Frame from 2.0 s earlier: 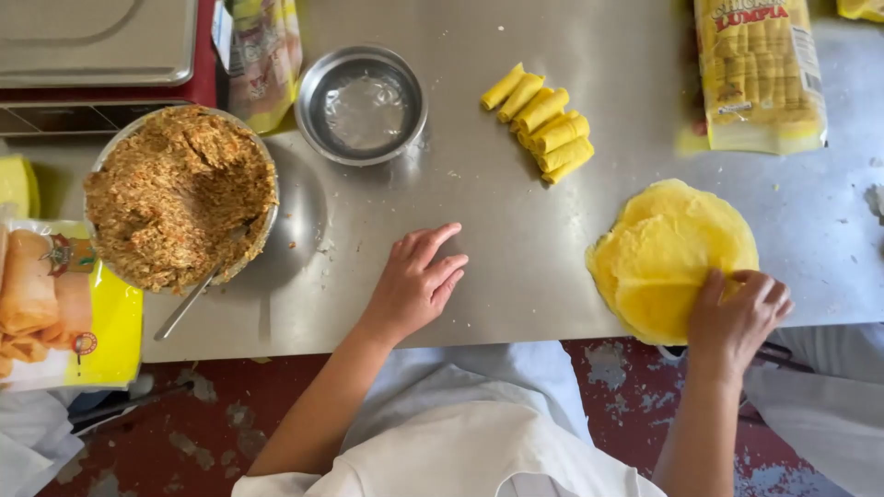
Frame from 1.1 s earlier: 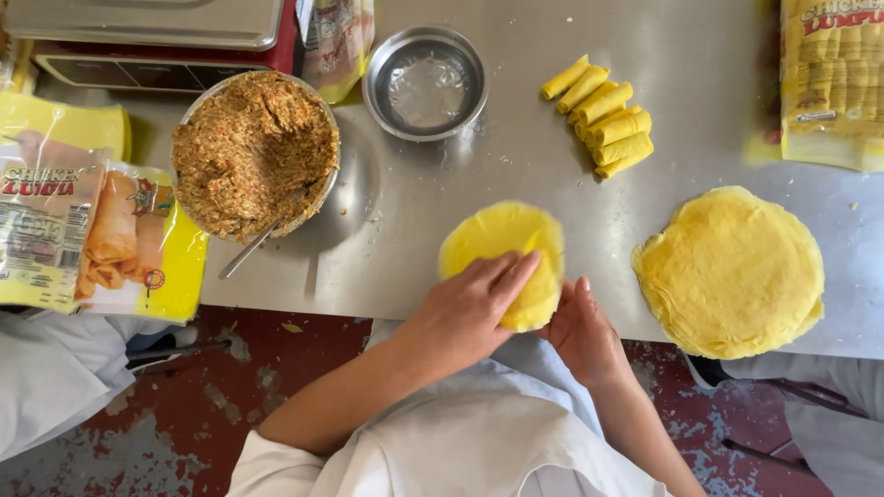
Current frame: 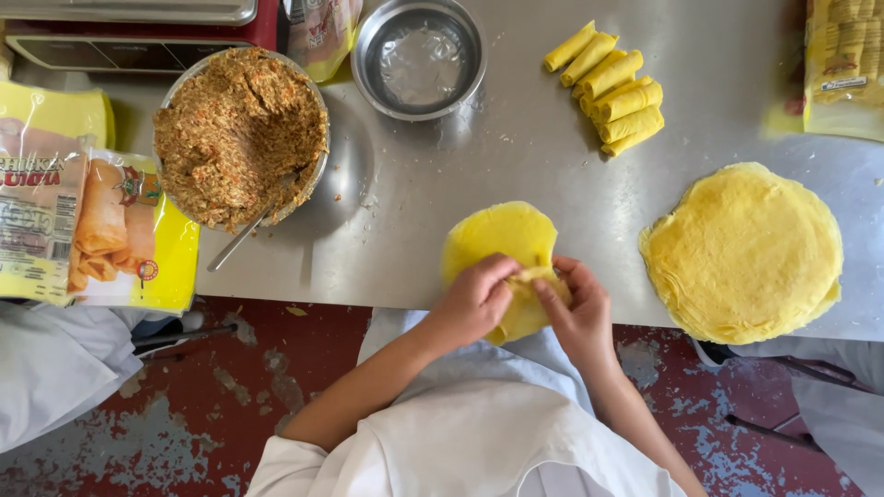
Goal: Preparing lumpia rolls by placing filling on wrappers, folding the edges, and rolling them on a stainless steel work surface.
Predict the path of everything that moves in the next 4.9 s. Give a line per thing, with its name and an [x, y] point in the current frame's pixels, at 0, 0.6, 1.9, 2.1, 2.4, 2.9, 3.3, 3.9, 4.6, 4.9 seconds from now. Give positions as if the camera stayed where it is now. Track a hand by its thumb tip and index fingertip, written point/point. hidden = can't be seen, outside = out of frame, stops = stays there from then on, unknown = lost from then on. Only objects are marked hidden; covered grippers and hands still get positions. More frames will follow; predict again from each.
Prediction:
metal fork: [242, 236] [242, 236] [242, 236] [238, 230] [220, 170] [235, 171] [296, 232] [413, 271] [362, 253] [260, 203]
yellow lumpia wrapper: [500, 255] [511, 272] [486, 238] [479, 247] [478, 249] [478, 249] [476, 249] [482, 244] [481, 245] [471, 226]
yellow lumpia wrapper: hidden [553, 278] [719, 264] stops
left hand: [505, 285]/[524, 275] [523, 267]/[531, 259] [374, 254]/[390, 246] [247, 241]/[226, 244] [209, 195]/[207, 186] [214, 197]/[229, 179] [260, 256]/[272, 241] [377, 278]/[382, 292] [328, 267]/[337, 253] [242, 222]/[248, 220]
right hand: [534, 283]/[546, 260] [540, 274]/[549, 254] [537, 286]/[531, 289] [522, 300]/[517, 298] [519, 298]/[513, 299] [517, 300]/[514, 300] [516, 297]/[512, 293] [521, 297]/[517, 291] [522, 298]/[519, 293] [520, 231]/[501, 235]

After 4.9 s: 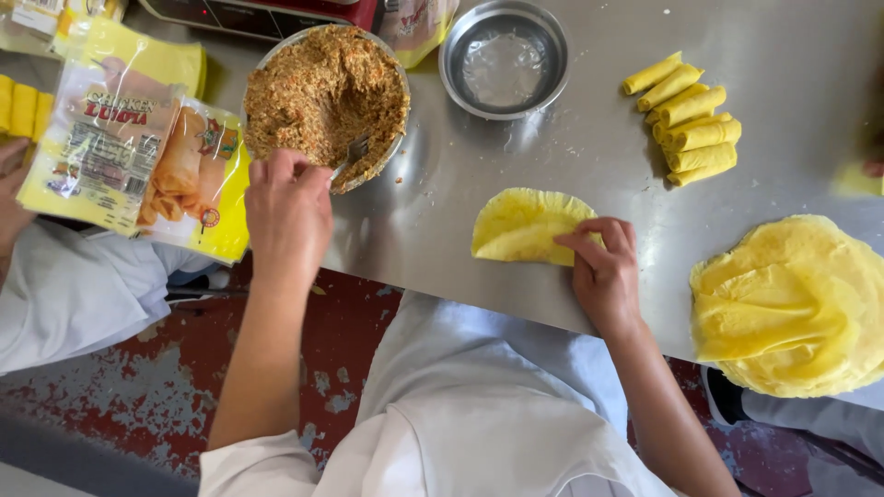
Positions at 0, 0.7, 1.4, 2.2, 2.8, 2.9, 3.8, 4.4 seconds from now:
metal fork: [338, 168] [323, 185] stops
yellow lumpia wrapper: [532, 228] [544, 228] [564, 227] [553, 255] [553, 261] [552, 258] [560, 237] [562, 230]
left hand: [321, 183]/[327, 182] [500, 245]/[508, 227] [540, 264]/[553, 246] [547, 257]/[569, 209] [544, 294]/[553, 250] [528, 290]/[549, 267] [537, 237]/[542, 241] [540, 236]/[557, 207]
right hand: [580, 241]/[561, 242] [581, 258]/[574, 253] [584, 272]/[588, 263] [550, 298]/[554, 272] [580, 305]/[591, 272] [582, 295]/[580, 274] [585, 255]/[569, 247] [578, 246]/[583, 199]

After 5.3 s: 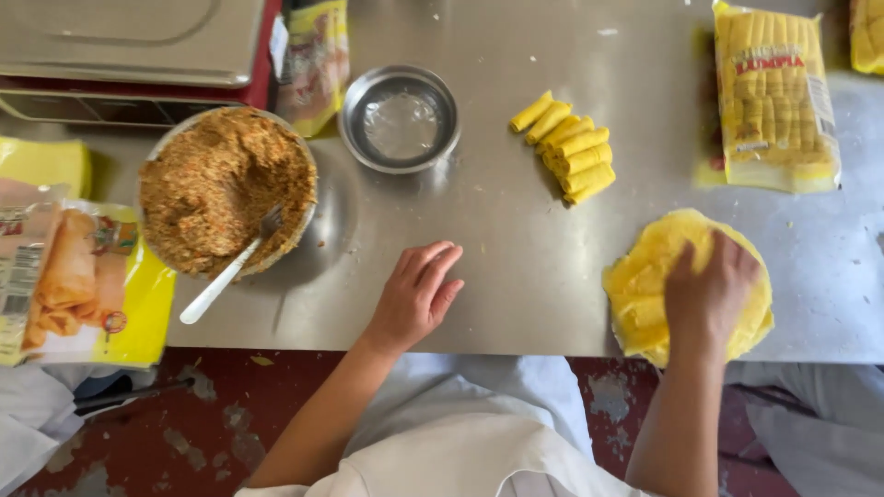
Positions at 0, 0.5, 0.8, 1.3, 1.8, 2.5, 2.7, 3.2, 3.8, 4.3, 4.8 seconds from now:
metal fork: [232, 268] [232, 268] [232, 268] [232, 268] [242, 229] [231, 219] [213, 230] [411, 301] [256, 254] [234, 279] [234, 279]
yellow lumpia wrapper: [666, 290] [571, 304] [500, 366] [467, 274] [458, 279] [455, 278] [457, 279] [466, 276] [462, 261] [470, 254] [480, 245]
left hand: [458, 282]/[458, 251] [569, 348]/[576, 313] [496, 345]/[482, 349] [421, 326]/[434, 318] [232, 281]/[241, 259] [211, 253]/[233, 233] [193, 260]/[205, 238] [374, 312]/[395, 313] [239, 280]/[256, 265] [438, 287]/[443, 281] [449, 278]/[464, 264]
right hand: [692, 244]/[712, 234] [591, 314]/[586, 294] [531, 352]/[533, 340] [519, 313]/[507, 308] [490, 338]/[481, 328] [489, 337]/[481, 330] [491, 336]/[482, 327] [498, 335]/[494, 333] [504, 286]/[480, 290] [495, 293]/[490, 284] [475, 294]/[476, 270]

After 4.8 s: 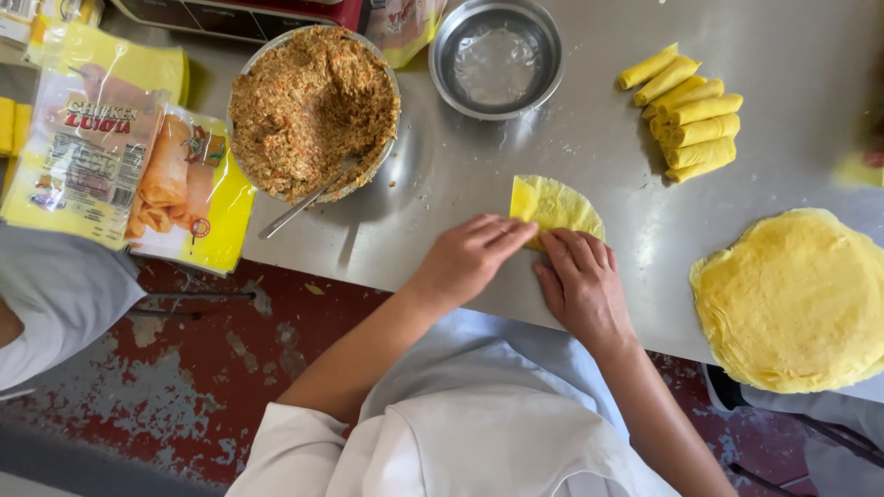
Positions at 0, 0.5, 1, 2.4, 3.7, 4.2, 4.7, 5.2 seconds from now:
yellow lumpia wrapper: [555, 211] [540, 209] [545, 245] [545, 232] [578, 230] [702, 180] stops
left hand: [514, 240]/[535, 228] [518, 243]/[537, 236] [537, 145]/[526, 105] [526, 261]/[549, 247] [546, 278]/[566, 276] [536, 267]/[545, 265] [538, 263]/[550, 259] [594, 319]/[606, 314]
right hand: [539, 262]/[545, 237] [541, 246]/[538, 226] [540, 290]/[537, 270] [573, 261]/[570, 241] [610, 235]/[597, 217] [783, 178]/[845, 156] [875, 303]/[875, 302] [862, 305]/outside

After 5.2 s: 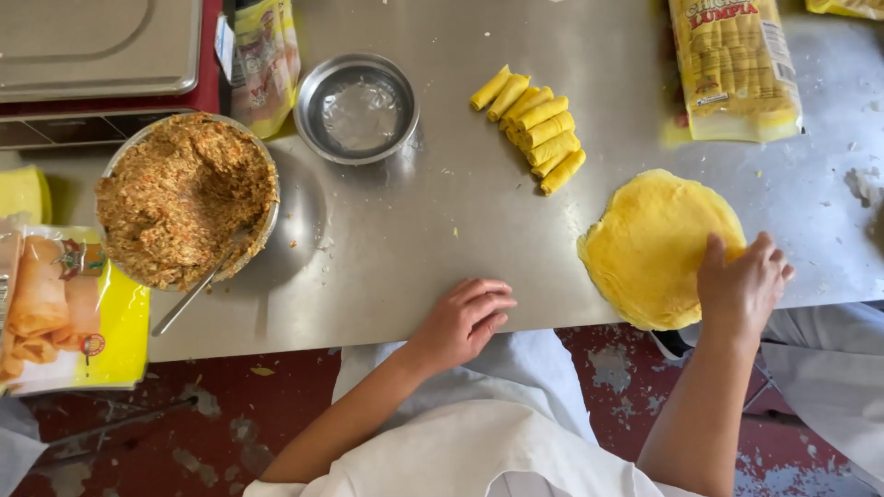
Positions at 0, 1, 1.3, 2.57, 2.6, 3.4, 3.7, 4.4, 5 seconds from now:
yellow lumpia wrapper: hidden [566, 293] [562, 294] [449, 244] [459, 254] [452, 263] [449, 271] [430, 273] [427, 272]
stack of yellow wrappers: [662, 250] [621, 283] [614, 283] [640, 238] stops
left hand: [503, 315]/[513, 307] [548, 288]/[554, 285] [545, 293]/[553, 288] [426, 296]/[455, 287] [435, 298]/[467, 289] [501, 340]/[492, 287] [454, 327]/[475, 314] [484, 288]/[481, 281] [463, 279]/[465, 275]
right hand: [709, 238]/[757, 239] [657, 253]/[661, 275] [624, 240]/[662, 232] [572, 229]/[558, 223] [532, 248]/[512, 242] [526, 270]/[517, 257] [525, 287]/[528, 238] [487, 299]/[485, 290] [509, 275]/[506, 276]

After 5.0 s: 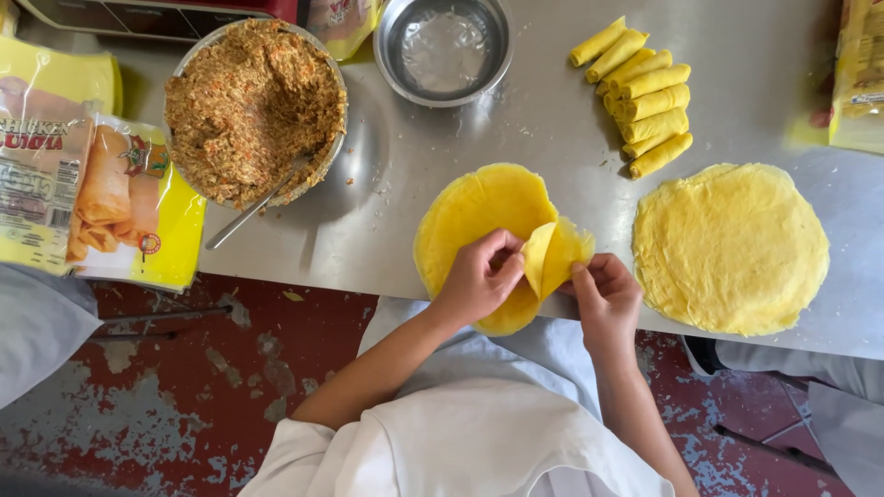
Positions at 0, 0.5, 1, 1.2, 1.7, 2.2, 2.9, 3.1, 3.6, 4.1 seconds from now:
yellow lumpia wrapper: [486, 242] [512, 251] [361, 234] [477, 248] [500, 238] [500, 237] [498, 240] [499, 233] [452, 224] [501, 232]
yellow lumpia wrapper: [566, 255] [584, 251] [719, 250] [715, 248] [715, 248] [715, 248] [715, 248] [715, 248] hidden hidden
yellow lumpia wrapper: hidden hidden hidden hidden hidden hidden [551, 284] [546, 291] [699, 260] [712, 250]
left hand: [525, 257]/[528, 254] [464, 225]/[481, 224] [356, 210]/[368, 208] [483, 245]/[487, 223] [545, 286]/[542, 279] [537, 279]/[531, 278] [486, 237]/[496, 218] [532, 259]/[532, 251] [403, 204]/[405, 208] [486, 315]/[503, 289]
right hand: [575, 262]/[571, 263] [613, 251]/[609, 243] [814, 251]/[821, 251] [644, 265]/[593, 252] [561, 294]/[567, 272] [568, 290]/[564, 272] [595, 280]/[586, 274] [543, 279]/[567, 240] [776, 246]/[780, 288] [599, 278]/[558, 265]

